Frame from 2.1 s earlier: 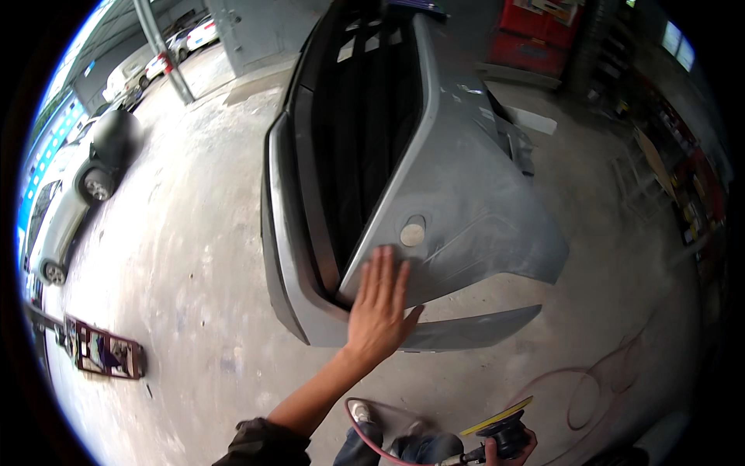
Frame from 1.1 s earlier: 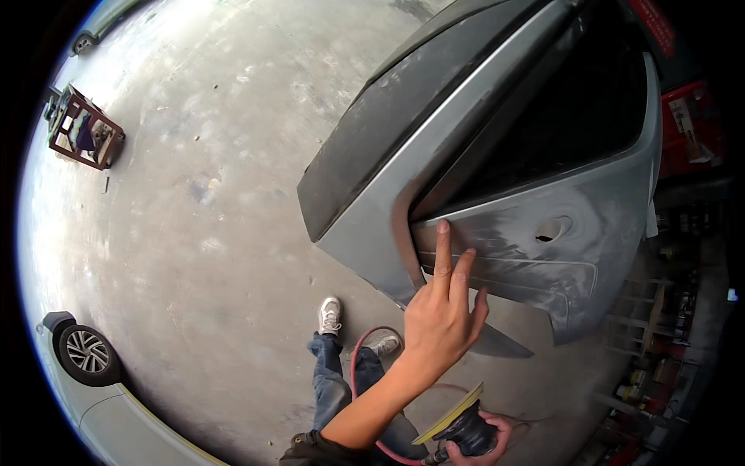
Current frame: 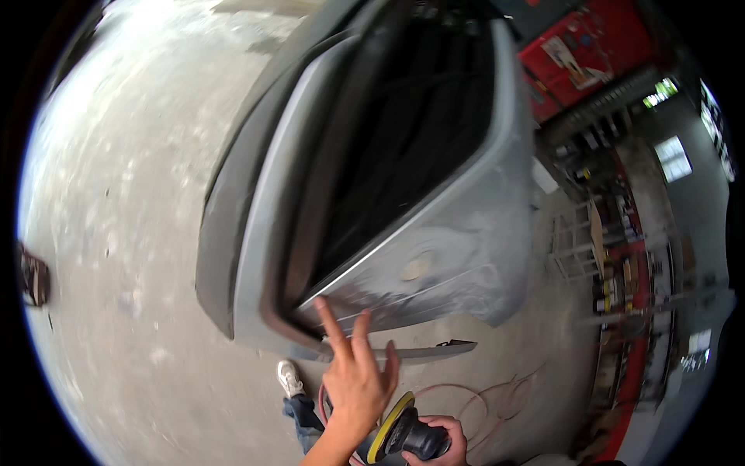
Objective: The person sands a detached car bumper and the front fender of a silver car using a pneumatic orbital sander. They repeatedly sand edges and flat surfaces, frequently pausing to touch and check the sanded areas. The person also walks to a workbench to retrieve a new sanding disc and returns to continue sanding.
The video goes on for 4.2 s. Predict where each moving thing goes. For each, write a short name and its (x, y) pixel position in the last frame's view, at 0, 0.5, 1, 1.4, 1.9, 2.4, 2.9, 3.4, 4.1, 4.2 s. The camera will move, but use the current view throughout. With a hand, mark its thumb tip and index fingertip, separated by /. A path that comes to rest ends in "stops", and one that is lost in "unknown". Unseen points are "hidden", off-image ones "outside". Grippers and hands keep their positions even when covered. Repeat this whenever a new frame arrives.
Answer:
pneumatic orbital sander with yellow pad: (409, 435) (441, 420) (469, 405) (487, 397) (496, 396) (502, 396) (506, 399) (511, 403) (504, 407) (502, 407)
red air hose: (322, 405) (366, 430) (410, 426) (433, 430) (447, 444) (447, 447) (448, 451) (449, 457) (431, 457) (428, 457)
left hand: (385, 348)/(362, 312) (435, 286)/(441, 242) (451, 231)/(467, 195) (446, 205)/(457, 186) (436, 208)/(449, 183) (416, 232)/(434, 203) (416, 229)/(434, 199) (369, 319)/(380, 282) (383, 332)/(383, 293) (385, 332)/(383, 293)
right hand: (404, 449)/(429, 418) (427, 437)/(463, 407) (455, 421)/(487, 393) (476, 417)/(504, 387) (487, 418)/(512, 390) (492, 421)/(518, 391) (496, 423)/(521, 392) (503, 425)/(527, 396) (497, 428)/(521, 397) (496, 428)/(520, 397)

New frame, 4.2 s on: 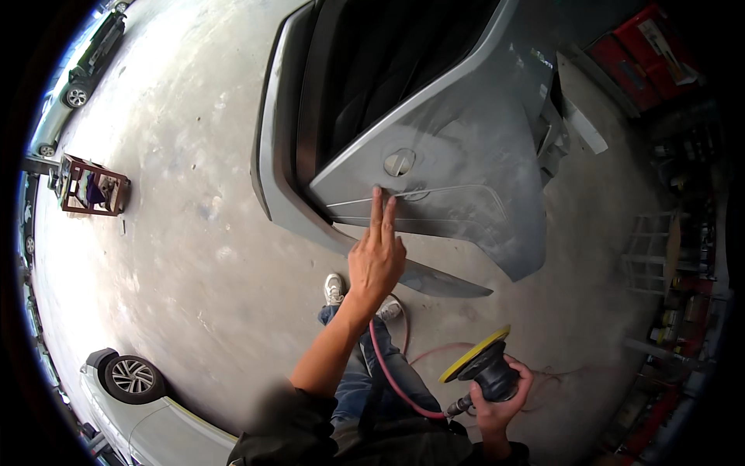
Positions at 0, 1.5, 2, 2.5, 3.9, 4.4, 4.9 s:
pneumatic orbital sander with yellow pad: (488, 367) (461, 197) (402, 182) (419, 176) (407, 331) (358, 274) (294, 181)
red air hose: (395, 386) (384, 278) (365, 271) (373, 275) (328, 335) (305, 326) (280, 273)
left hand: (395, 243)/(393, 201) (366, 266)/(379, 246) (369, 266)/(380, 247) (368, 265)/(380, 246) (317, 188)/(305, 139) (309, 204)/(303, 163) (298, 248)/(289, 216)
right hand: (473, 387)/(510, 365) (446, 214)/(484, 196) (401, 212)/(411, 177) (408, 207)/(438, 172) (393, 348)/(437, 331) (350, 302)/(375, 277) (301, 214)/(290, 175)

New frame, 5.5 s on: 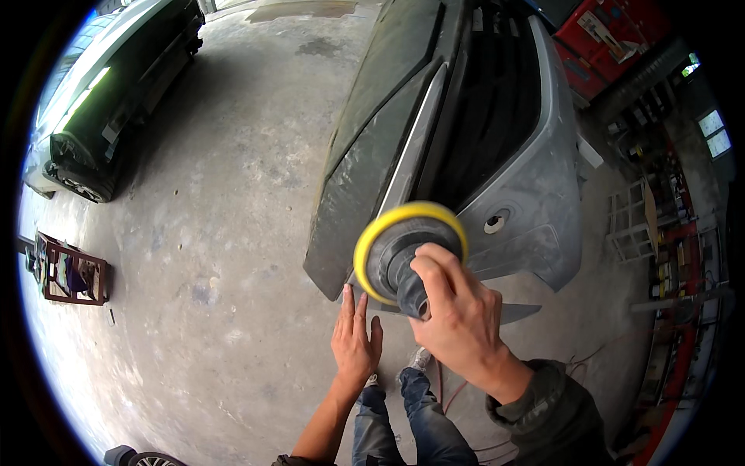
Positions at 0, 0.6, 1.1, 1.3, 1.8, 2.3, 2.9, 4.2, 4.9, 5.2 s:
pneumatic orbital sander with yellow pad: (411, 262) (430, 270) (423, 236) (418, 294) (437, 401) (445, 411) (457, 415) (458, 418) (446, 410) (444, 408)
red air hose: (441, 384) (443, 379) (439, 364) (447, 397) (426, 342) (422, 370) (424, 386) (420, 413) (414, 401) (414, 398)
left hand: (373, 321)/(363, 294) (371, 321)/(362, 296) (372, 322)/(364, 296) (369, 323)/(361, 297) (363, 330)/(360, 301) (382, 327)/(390, 304) (379, 322)/(390, 305) (381, 319)/(386, 318) (396, 318)/(407, 315) (356, 365)/(360, 352)
right hand: (422, 292)/(419, 255) (436, 300)/(444, 268) (433, 269)/(429, 234) (429, 323)/(422, 293) (432, 419)/(454, 397) (439, 429)/(464, 408) (453, 434)/(474, 411) (454, 435)/(473, 412) (433, 428)/(466, 406) (433, 425)/(464, 405)

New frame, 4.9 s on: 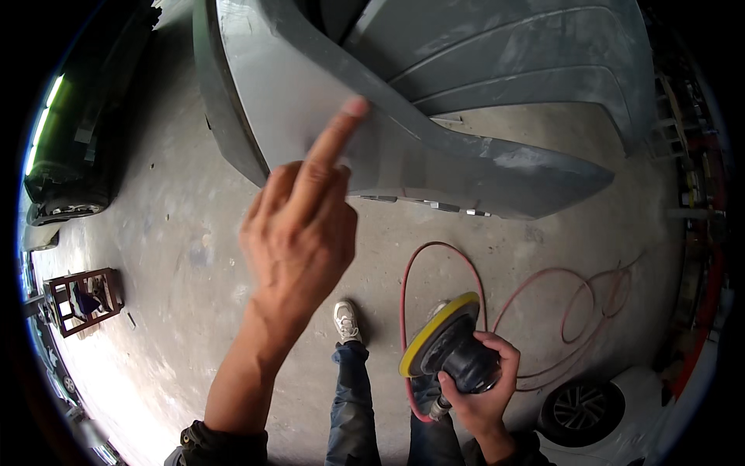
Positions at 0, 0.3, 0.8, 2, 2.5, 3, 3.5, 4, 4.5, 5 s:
pneumatic orbital sander with yellow pad: (455, 348) (453, 345) (452, 350) (587, 414) outside (88, 359) (116, 242) (99, 134) (118, 71) (136, 19)
red air hose: (404, 338) (404, 333) (399, 361) (375, 384) (187, 382) (177, 382) (177, 384) (162, 292) (138, 218) (124, 126)
left hand: (319, 195)/(336, 185) (308, 291)/(304, 270) (420, 417)/(425, 401) (270, 349)/(260, 347) (108, 392)/(105, 385) unknown
right hand: (440, 377)/(485, 341) (439, 373)/(483, 339) (439, 374)/(477, 342) (592, 420)/(597, 414) outside/(329, 465) (87, 369)/(94, 352) (111, 235)/(123, 229) (95, 127)/(104, 129) (118, 64)/(124, 65) (133, 15)/(148, 15)

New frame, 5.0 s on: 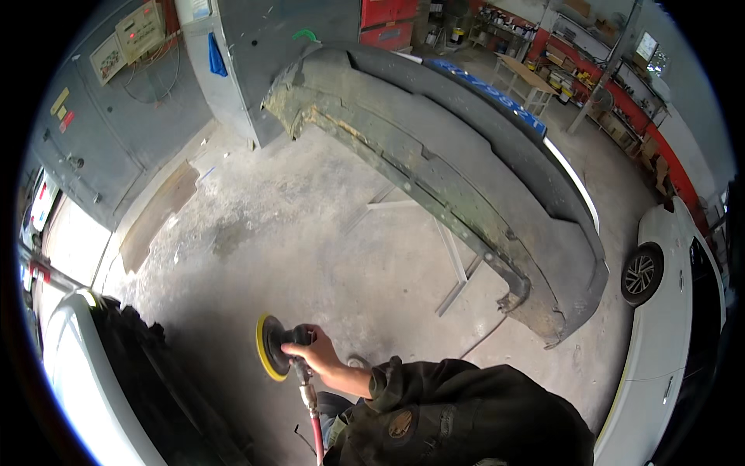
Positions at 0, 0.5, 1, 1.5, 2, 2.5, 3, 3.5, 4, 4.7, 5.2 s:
pneumatic orbital sander with yellow pad: (285, 346) (206, 246) (173, 200) (124, 192) (97, 213) (82, 251) (70, 255) (66, 286) (66, 283) (69, 277) (71, 276)
red air hose: (318, 440) (259, 381) (203, 304) (164, 251) (129, 248) (90, 251) (88, 261) (85, 272) (69, 269) stops
left hand: (296, 441)/(300, 448) (231, 399)/(236, 410) (179, 337)/(185, 348) (154, 283)/(161, 291) (126, 275)/(129, 278) (90, 264)/(90, 270) (70, 292)/(65, 301) (81, 257)/(84, 262) (67, 302)/(73, 302) stops
right hand: (281, 344)/(295, 330) (204, 237)/(211, 236) (171, 193)/(176, 197) (122, 190)/(127, 187) (95, 212)/(98, 208) (81, 249)/(82, 246) (70, 253)/(70, 250) (67, 282)/(65, 284) (66, 282)/(64, 280) (70, 275)/(68, 274) (71, 274)/(70, 273)

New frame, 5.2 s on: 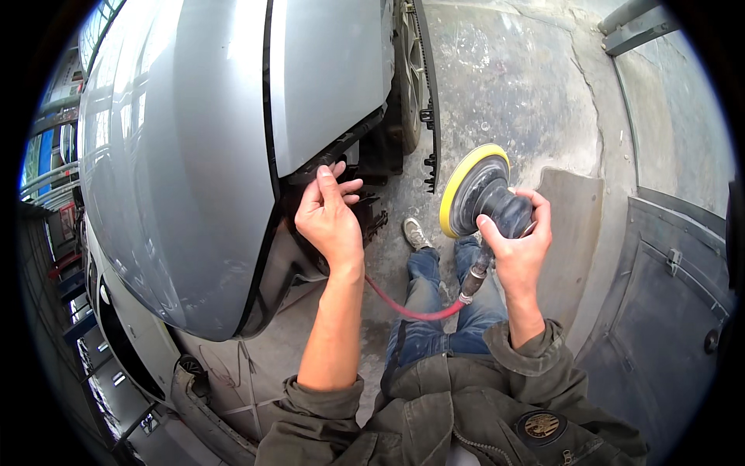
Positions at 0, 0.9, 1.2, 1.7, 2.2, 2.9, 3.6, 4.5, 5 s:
pneumatic orbital sander with yellow pad: (490, 200) (504, 209) (506, 211) (507, 212) (468, 191) (406, 149) (392, 152) (403, 153) (381, 150)
red air hose: (413, 315) (419, 284) (419, 281) (417, 282) (421, 300) (385, 298) (369, 304) (406, 340) (392, 338)
left hand: (322, 166)/(339, 164) (308, 177)/(316, 171) (304, 178)/(311, 172) (303, 179)/(313, 173) (400, 243)/(409, 243) (322, 180)/(352, 190) (428, 291)/(432, 287) (379, 349)/(371, 357) (368, 348)/(359, 356)
right hand: (483, 217)/(517, 192) (497, 225)/(526, 201) (503, 228)/(529, 205) (505, 230)/(529, 207) (464, 214)/(497, 178) (402, 174)/(437, 131) (387, 181)/(427, 138) (401, 178)/(440, 135) (373, 175)/(412, 134)

